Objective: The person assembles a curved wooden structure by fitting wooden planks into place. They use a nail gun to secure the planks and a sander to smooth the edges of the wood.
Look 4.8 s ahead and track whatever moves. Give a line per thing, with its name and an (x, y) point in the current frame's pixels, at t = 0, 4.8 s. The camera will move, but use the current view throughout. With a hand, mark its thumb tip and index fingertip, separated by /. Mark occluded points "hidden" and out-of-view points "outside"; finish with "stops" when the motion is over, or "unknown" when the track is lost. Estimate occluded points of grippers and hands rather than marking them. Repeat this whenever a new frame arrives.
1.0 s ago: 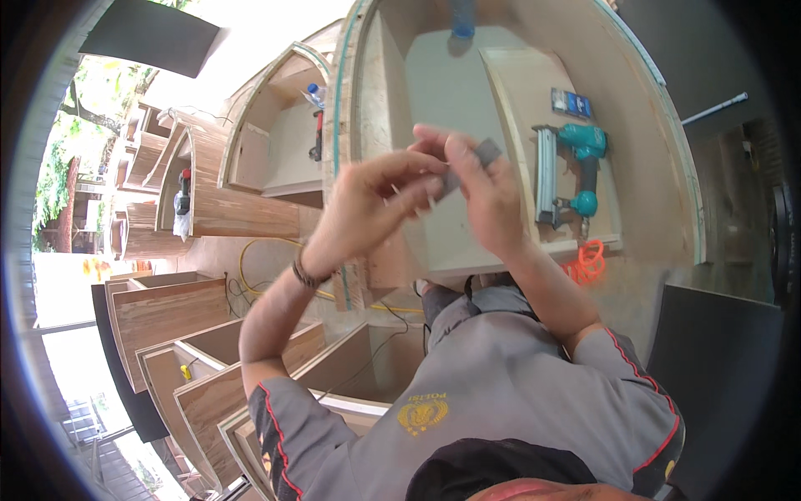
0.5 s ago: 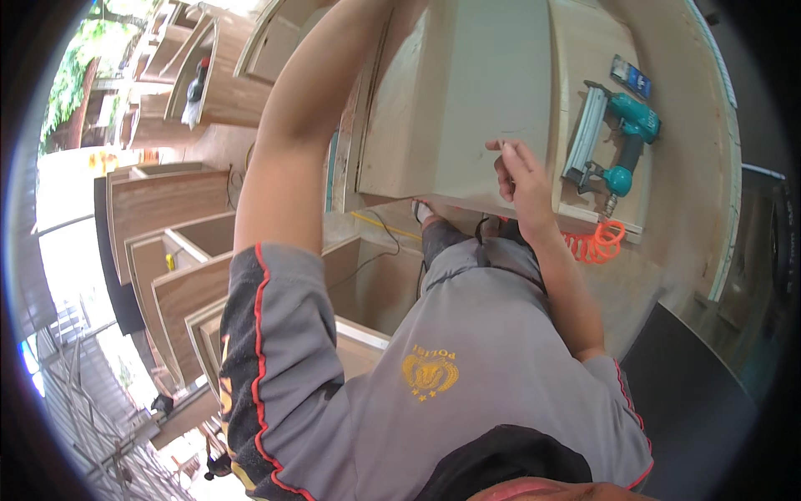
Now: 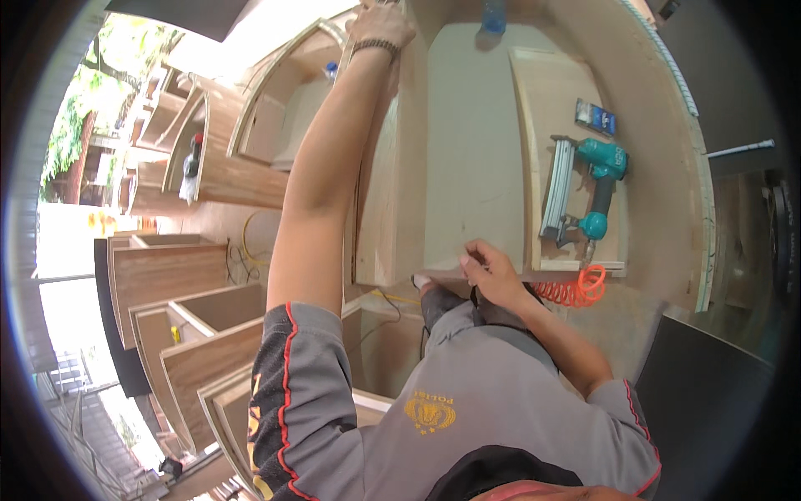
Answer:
right hand: (463, 259)/(462, 255) (425, 268)/(432, 252)

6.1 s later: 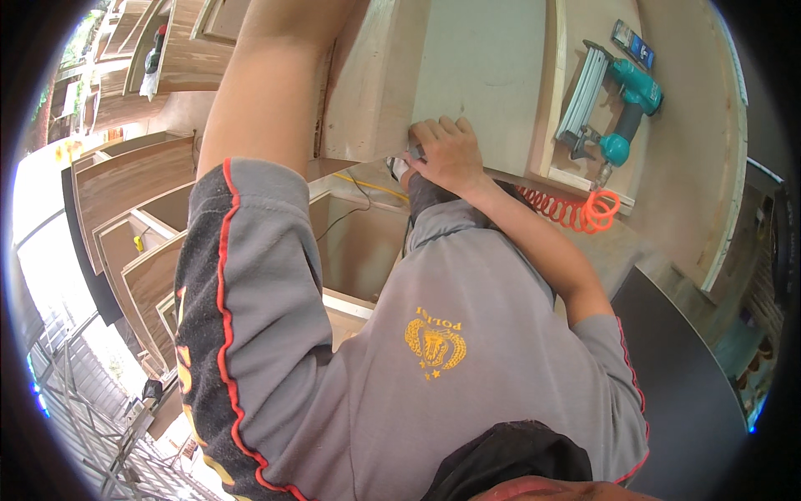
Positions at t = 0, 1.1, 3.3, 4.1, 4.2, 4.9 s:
right hand: (410, 154)/(419, 138) (407, 155)/(415, 137) (694, 404)/(735, 377) (540, 217)/(542, 201) (543, 217)/(545, 200) (525, 208)/(519, 199)

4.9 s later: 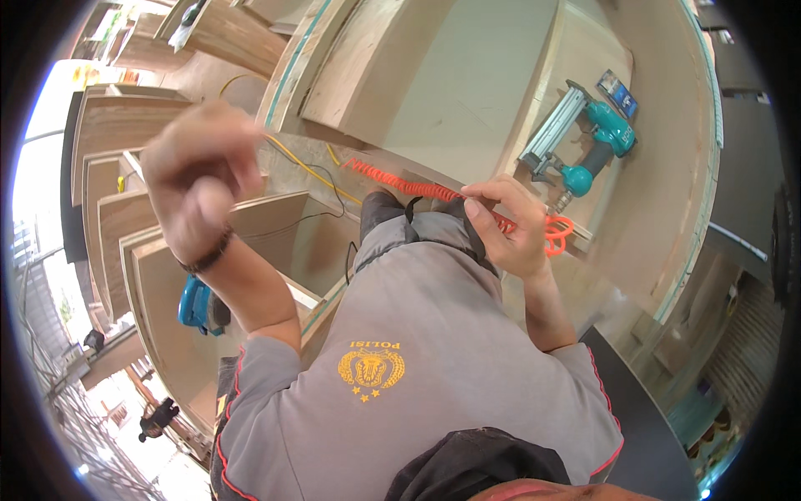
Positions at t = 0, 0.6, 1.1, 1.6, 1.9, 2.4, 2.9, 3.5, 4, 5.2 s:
left hand: (237, 236)/(274, 166) outside outside outside outside (340, 196)/(342, 198) (327, 207)/(324, 213) (266, 161)/(269, 168) (250, 152)/(255, 160) (161, 111)/(165, 112)
right hand: (475, 203)/(470, 193) (385, 311)/(378, 304) (375, 407)/(368, 404) (381, 400)/(374, 396) (378, 367)/(369, 361) (360, 265)/(351, 258) (303, 212)/(303, 207) (225, 107)/(228, 107) (117, 61)/(120, 66) unknown

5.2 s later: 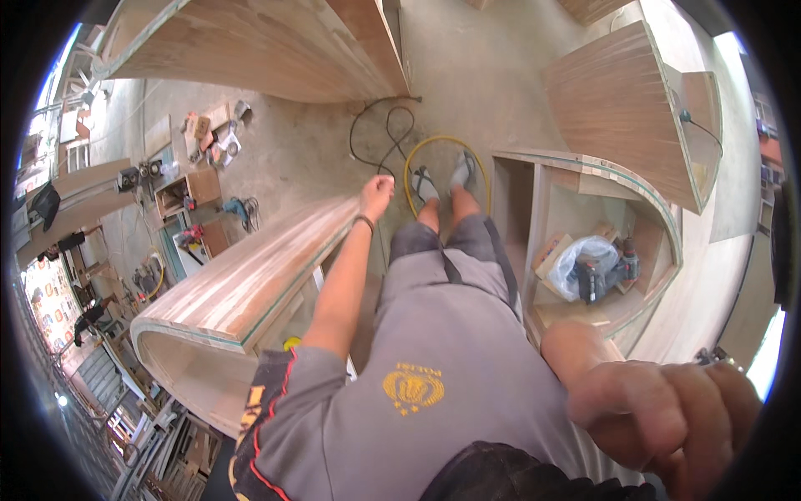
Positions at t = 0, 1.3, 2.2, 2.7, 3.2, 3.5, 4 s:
long black planer power cord with plug: (379, 138) (376, 152) (387, 143) (396, 117) (407, 172) (413, 207) (423, 266)
left hand: (390, 181)/(392, 184) (429, 116)/(425, 111) (376, 153)/(360, 153) (374, 125)/(363, 118) (430, 89)/(422, 84) (448, 83)/(440, 81) (687, 111)/(684, 110)

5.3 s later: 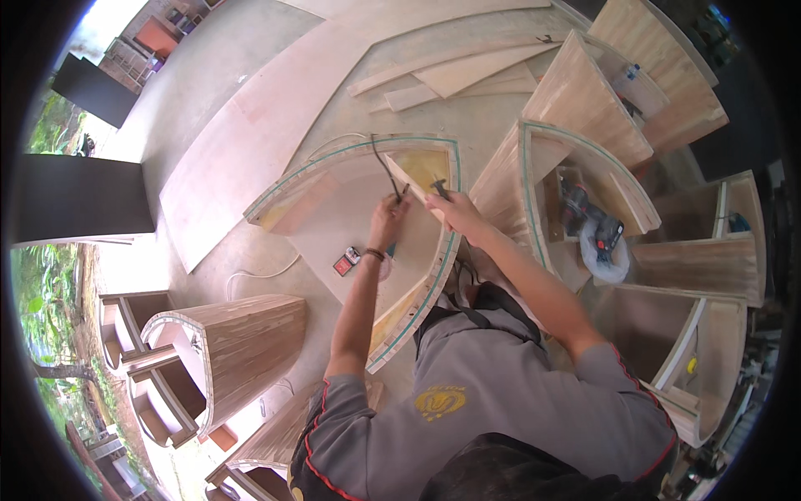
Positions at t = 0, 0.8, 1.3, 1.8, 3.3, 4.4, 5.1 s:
long black planer power cord with plug: (444, 194) (434, 241) (493, 209) (484, 242) (469, 228) (460, 243) (489, 232)
white power strip: hidden hidden hidden (431, 104) (415, 203) (412, 213) (344, 128)
black sander power cord: (386, 169) (404, 195) (434, 239) (449, 151) (430, 269) (427, 268) (430, 193)
left hand: (409, 201)/(408, 201) (394, 164)/(410, 172) (475, 242)/(496, 251) (458, 170)/(470, 175) (400, 175)/(418, 196) (411, 189)/(409, 211) (333, 103)/(347, 110)
right hand: (431, 196)/(430, 209) (429, 245)/(423, 235) (449, 149)/(434, 161) (477, 184)/(458, 194) (447, 191)/(451, 189) (427, 213)/(434, 212) (528, 284)/(530, 290)

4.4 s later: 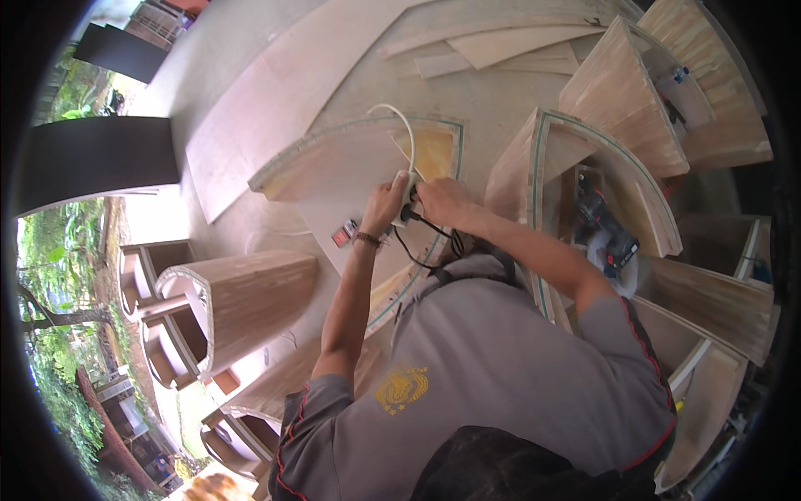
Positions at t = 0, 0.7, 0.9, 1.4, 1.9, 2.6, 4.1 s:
long black planer power cord with plug: (448, 235) (484, 226) (491, 265) (556, 308) (696, 261) (679, 235) (693, 232)
white power strip: (404, 198) (341, 106) (350, 98) (379, 90) hidden hidden hidden
black sander power cord: (417, 254) (432, 175) (446, 182) (447, 174) (487, 212) hidden hidden
left hand: (403, 174)/(403, 194) (330, 80)/(345, 87) (343, 74)/(355, 77) (373, 75)/(375, 84) (477, 160)/(472, 147) (581, 114)/(591, 105) (664, 220)/(654, 229)
right hand: (416, 201)/(425, 200) (516, 288)/(520, 294) (530, 341)/(533, 342) (639, 414)/(618, 416) (758, 310)/(755, 332) (715, 310)/(717, 306) (719, 234)/(716, 236)

